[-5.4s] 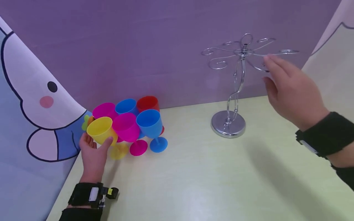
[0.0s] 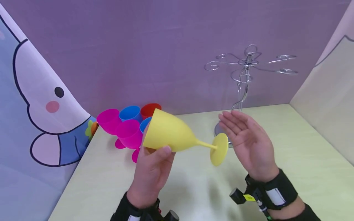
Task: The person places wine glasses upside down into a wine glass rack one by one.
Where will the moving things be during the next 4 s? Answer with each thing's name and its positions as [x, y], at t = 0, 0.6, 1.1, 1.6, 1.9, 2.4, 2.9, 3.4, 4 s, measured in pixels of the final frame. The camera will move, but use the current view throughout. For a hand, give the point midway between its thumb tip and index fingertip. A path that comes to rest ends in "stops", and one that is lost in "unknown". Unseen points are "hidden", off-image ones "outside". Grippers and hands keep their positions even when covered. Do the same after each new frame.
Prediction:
yellow plastic wine glass: [180, 136] [183, 134] [182, 132] [194, 137] [195, 138] [199, 137] [202, 137] [217, 131] [225, 140]
left hand: [167, 130] [168, 132] [167, 130] [178, 135] [179, 136] [183, 136] [185, 137] [186, 136] [188, 137]
right hand: [234, 115] [219, 121] [208, 130] [212, 132] [213, 131] [217, 128] [220, 126] [233, 118] [234, 118]

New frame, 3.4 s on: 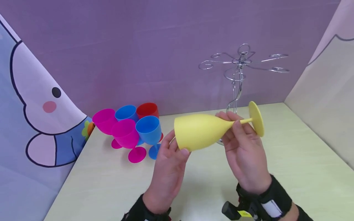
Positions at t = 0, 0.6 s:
yellow plastic wine glass: [211, 129] [219, 138]

